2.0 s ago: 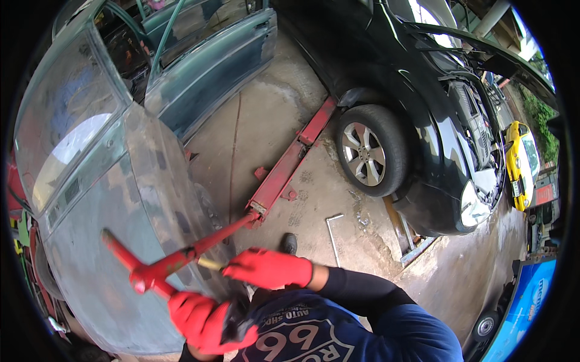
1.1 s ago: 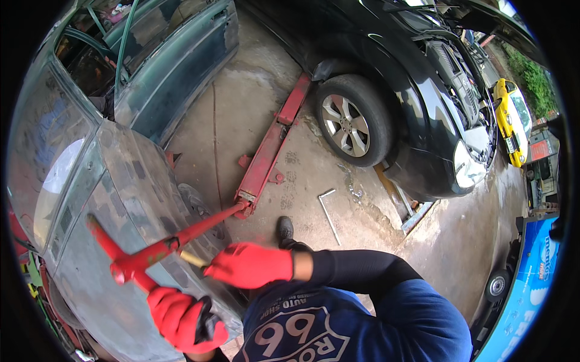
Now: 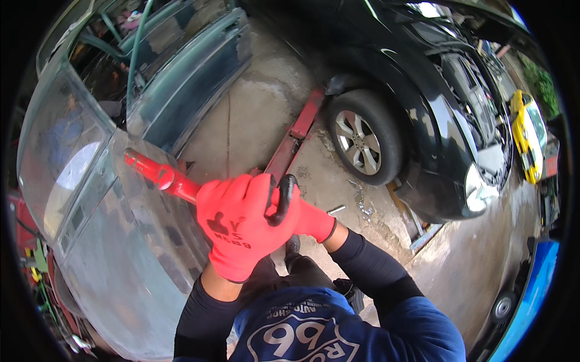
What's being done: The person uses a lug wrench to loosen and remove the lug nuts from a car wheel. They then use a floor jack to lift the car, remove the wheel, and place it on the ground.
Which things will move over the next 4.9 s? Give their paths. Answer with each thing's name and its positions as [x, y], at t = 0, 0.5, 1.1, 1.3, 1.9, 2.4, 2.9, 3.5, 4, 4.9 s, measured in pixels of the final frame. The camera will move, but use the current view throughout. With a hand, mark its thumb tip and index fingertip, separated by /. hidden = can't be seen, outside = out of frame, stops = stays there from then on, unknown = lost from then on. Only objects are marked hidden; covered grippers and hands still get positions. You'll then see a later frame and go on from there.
red floor jack T-handle: [177, 184] [150, 192] [152, 304] [131, 266] [173, 177] [156, 268] [165, 304] [164, 211] [180, 180] [163, 305]
left hand: [288, 188]/[267, 200] [238, 227]/[226, 217] [194, 351]/[181, 345] [199, 292]/[182, 286] [271, 208]/[261, 203] [205, 330]/[186, 317] outside/[173, 353] [264, 225]/[244, 218] [282, 197]/[258, 206] outside/[175, 356]
right hand: [261, 219]/[248, 207] [236, 232]/[231, 223] [194, 317]/[203, 311] [209, 273]/[202, 263] [249, 218]/[242, 206] [201, 288]/[212, 283] [186, 334]/[201, 331] [246, 238]/[241, 226] [261, 231]/[247, 210] [187, 335]/[205, 331]

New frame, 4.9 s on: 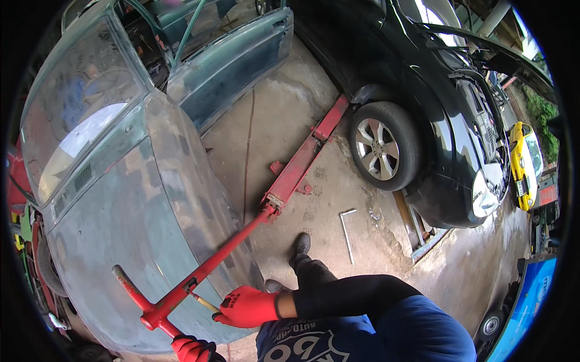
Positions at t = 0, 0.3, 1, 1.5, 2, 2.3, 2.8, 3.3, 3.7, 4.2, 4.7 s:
red floor jack T-handle: [195, 279] [210, 257] [275, 101] [209, 252] [206, 268] [246, 192] [286, 107] [204, 253] [196, 277] [286, 98] [287, 110]
left hand: outside/[210, 346] [249, 350]/[220, 322] [373, 135]/[371, 122] [274, 340]/[247, 312] [233, 359]/[210, 334] [345, 226]/[335, 203] [386, 133]/[377, 129] [283, 347]/[258, 319] [238, 360]/[215, 343] [375, 146]/[375, 131] [380, 166]/[381, 148]
right hand: [218, 319]/[238, 313] [237, 290]/[244, 283] [319, 163]/[308, 161] [240, 284]/[251, 280] [220, 306]/[232, 303] [304, 222]/[291, 213] [336, 165]/[319, 159] [249, 286]/[258, 279] [225, 312]/[239, 306] [335, 176]/[320, 168] [338, 188]/[329, 182]

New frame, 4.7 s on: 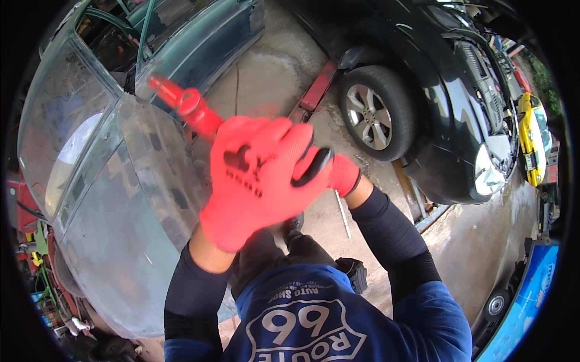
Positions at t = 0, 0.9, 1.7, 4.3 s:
red floor jack T-handle: [198, 112] [168, 273] [198, 108] hidden
left hand: [308, 163]/[302, 141] [198, 347]/[183, 332] [321, 112]/[314, 109] unknown
right hand: [280, 182]/[273, 175] [192, 306]/[209, 301] [276, 153]/[269, 145] [365, 108]/[374, 99]

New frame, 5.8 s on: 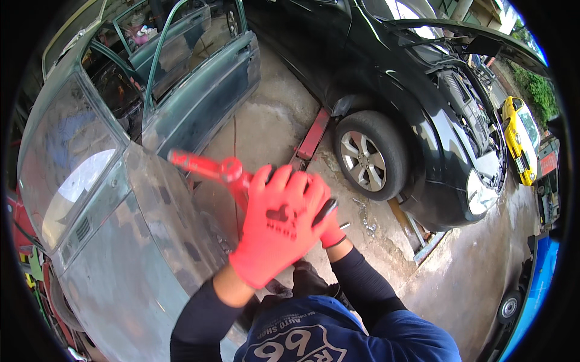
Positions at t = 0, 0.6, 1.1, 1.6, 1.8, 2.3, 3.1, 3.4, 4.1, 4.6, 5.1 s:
red floor jack T-handle: [234, 176] [190, 310] [180, 222] [215, 164] [210, 163] [189, 290] [192, 322] [192, 271] [199, 165] [192, 287] [187, 326]
left hand: [317, 211]/[308, 192] outside/[223, 358] [262, 257]/[248, 252] [310, 179]/[297, 174] [307, 186]/[293, 180] [261, 324]/[246, 326] outside [275, 289]/[260, 291] [298, 178]/[281, 192] [266, 326]/[252, 331] outside
right hand: [292, 196]/[293, 177] [240, 325]/[223, 313] [252, 250]/[240, 234] [276, 201]/[268, 190] [273, 203]/[266, 196] [239, 301]/[239, 292] [218, 343]/[221, 335] [256, 277]/[248, 262] [263, 211]/[260, 201] [249, 304]/[251, 292] [221, 349]/[222, 339]

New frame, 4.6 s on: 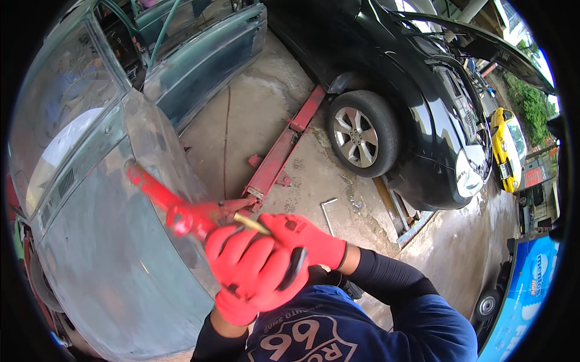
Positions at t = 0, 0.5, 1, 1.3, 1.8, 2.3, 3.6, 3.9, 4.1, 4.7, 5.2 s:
red floor jack T-handle: [201, 217] [182, 278] [177, 237] [228, 96] [222, 101] [216, 182] [265, 153] [264, 146] [263, 141] [261, 130] [275, 104]
left hand: [292, 259]/[277, 263] [213, 358]/[205, 345] [249, 274]/[232, 271] [331, 116]/[319, 115] [323, 107]/[321, 110] [300, 210]/[291, 203] [292, 201]/[259, 205] unknown
right hand: [261, 247]/[262, 233] [217, 311]/[218, 298] [235, 249]/[238, 233] [290, 152]/[285, 138] [289, 148]/[286, 140] [268, 212]/[272, 200] [332, 152]/[337, 145] [371, 117]/[379, 112] [367, 113]/[377, 105] [353, 114]/[360, 105] [312, 116]/[312, 107]

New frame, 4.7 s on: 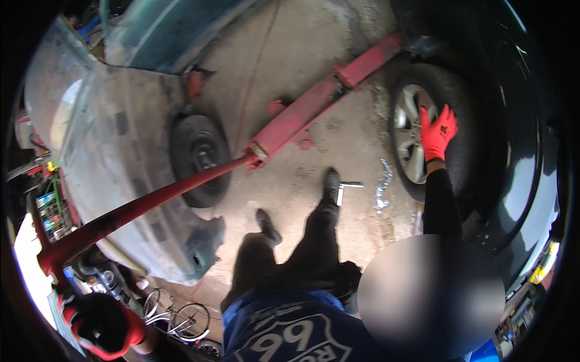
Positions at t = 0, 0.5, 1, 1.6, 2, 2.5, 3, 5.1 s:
red floor jack T-handle: [129, 212] [87, 251] [149, 283] hidden hidden hidden hidden hidden
L-shaped metal lug wrench: [341, 195] [341, 195] [341, 195] [341, 195] [341, 195] [341, 195] [341, 195] [390, 133]
left hand: [87, 317]/[86, 308] [103, 297]/[84, 286] [315, 274]/[321, 227] [327, 214]/[322, 192] [366, 147]/[360, 138] [338, 149]/[344, 132] [359, 179]/[361, 165] [407, 138]/[403, 137]
right hand: [418, 113]/[438, 105] [210, 197]/[219, 171] [335, 259]/[342, 255] [335, 274]/[323, 269] [355, 242]/[352, 243] [325, 224]/[330, 219] [334, 208]/[337, 205] [369, 151]/[371, 153]

